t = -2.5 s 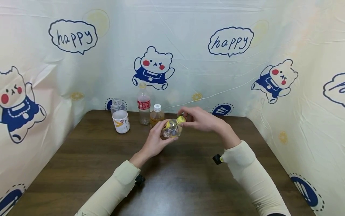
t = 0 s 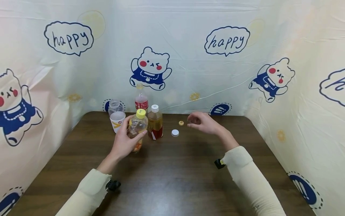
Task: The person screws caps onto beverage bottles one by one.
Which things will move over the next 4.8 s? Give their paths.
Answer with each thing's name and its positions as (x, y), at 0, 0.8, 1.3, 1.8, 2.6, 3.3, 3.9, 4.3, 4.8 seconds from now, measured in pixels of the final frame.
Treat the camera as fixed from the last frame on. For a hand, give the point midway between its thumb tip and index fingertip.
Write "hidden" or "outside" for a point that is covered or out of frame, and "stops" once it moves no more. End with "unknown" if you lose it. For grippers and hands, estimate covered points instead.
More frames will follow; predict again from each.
yellow-label tea bottle: (137, 130) (103, 132) (94, 133) stops
wide bright yellow cap: (141, 113) (98, 114) (85, 114) (83, 114) stops
white-label clear bottle: (117, 118) (117, 118) (117, 118) (117, 118) (117, 118) (117, 118) (118, 117) (123, 119) (126, 121)
left hand: (135, 123) (97, 124) (85, 124) (81, 120) (121, 111) (112, 107) (112, 108) (117, 111) (121, 112)
right hand: (183, 124) (183, 130) (183, 130) (184, 129) (175, 129) (171, 130) (168, 134) (169, 134) (173, 131)

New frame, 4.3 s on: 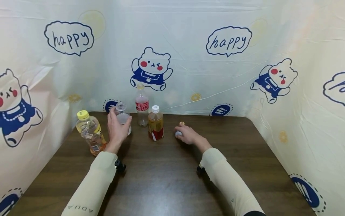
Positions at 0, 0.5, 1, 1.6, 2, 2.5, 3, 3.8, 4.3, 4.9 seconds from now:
white-label clear bottle: (123, 119) (126, 121) (134, 124) (138, 128) (141, 131) (148, 133) (158, 135) (161, 135) stops
wide white cap: (178, 134) (181, 130) (182, 127) (181, 124) (181, 121) (179, 116) (174, 119) (171, 124) stops
left hand: (117, 111) (121, 113) (129, 116) (135, 123) (139, 126) (147, 129) (157, 131) (161, 133) stops
right hand: (170, 134) (173, 132) (174, 129) (173, 125) (175, 122) (171, 117) (166, 120) (164, 126) stops

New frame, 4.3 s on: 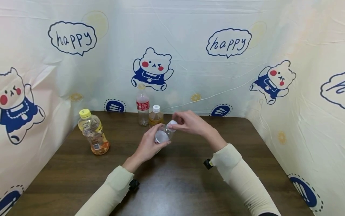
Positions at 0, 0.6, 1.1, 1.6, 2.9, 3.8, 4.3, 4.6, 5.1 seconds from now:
white-label clear bottle: (163, 135) (163, 135) (163, 135) (163, 136) (163, 136) (163, 136) (160, 134) (150, 128) (134, 121)
wide white cap: (172, 125) (173, 125) (173, 125) (172, 126) (173, 126) (173, 127) (169, 124) (156, 114) (133, 105)
left hand: (162, 133) (162, 133) (162, 133) (162, 133) (162, 134) (162, 135) (159, 131) (148, 122) (129, 113)
right hand: (165, 124) (166, 127) (166, 123) (168, 127) (165, 128) (165, 130) (164, 124) (169, 123) (178, 126)

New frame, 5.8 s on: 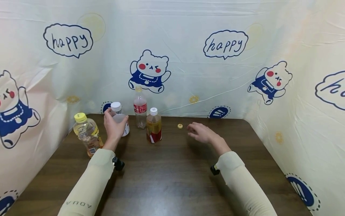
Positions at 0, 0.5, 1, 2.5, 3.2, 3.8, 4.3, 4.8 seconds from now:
red-label cola bottle: (140, 109) (140, 109) (140, 109) (140, 109) (137, 117) (138, 123) (140, 125) (147, 126)
small golden cap: (180, 126) (180, 126) (180, 126) hidden (183, 128) (183, 123) (180, 122) (178, 119)
left hand: (114, 111) (113, 110) (133, 102) (137, 96) (134, 103) (138, 111) (141, 114) (149, 118)
right hand: (182, 133) (183, 130) (177, 124) (174, 129) (176, 130) (178, 125) (173, 123) (171, 120)

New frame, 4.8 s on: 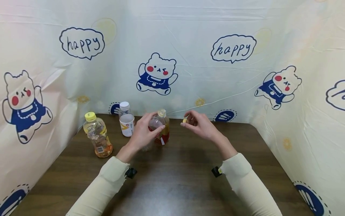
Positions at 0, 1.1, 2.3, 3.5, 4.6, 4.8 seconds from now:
red-label cola bottle: (154, 127) (169, 130) stops
left hand: (157, 119) (173, 127) (176, 128) stops

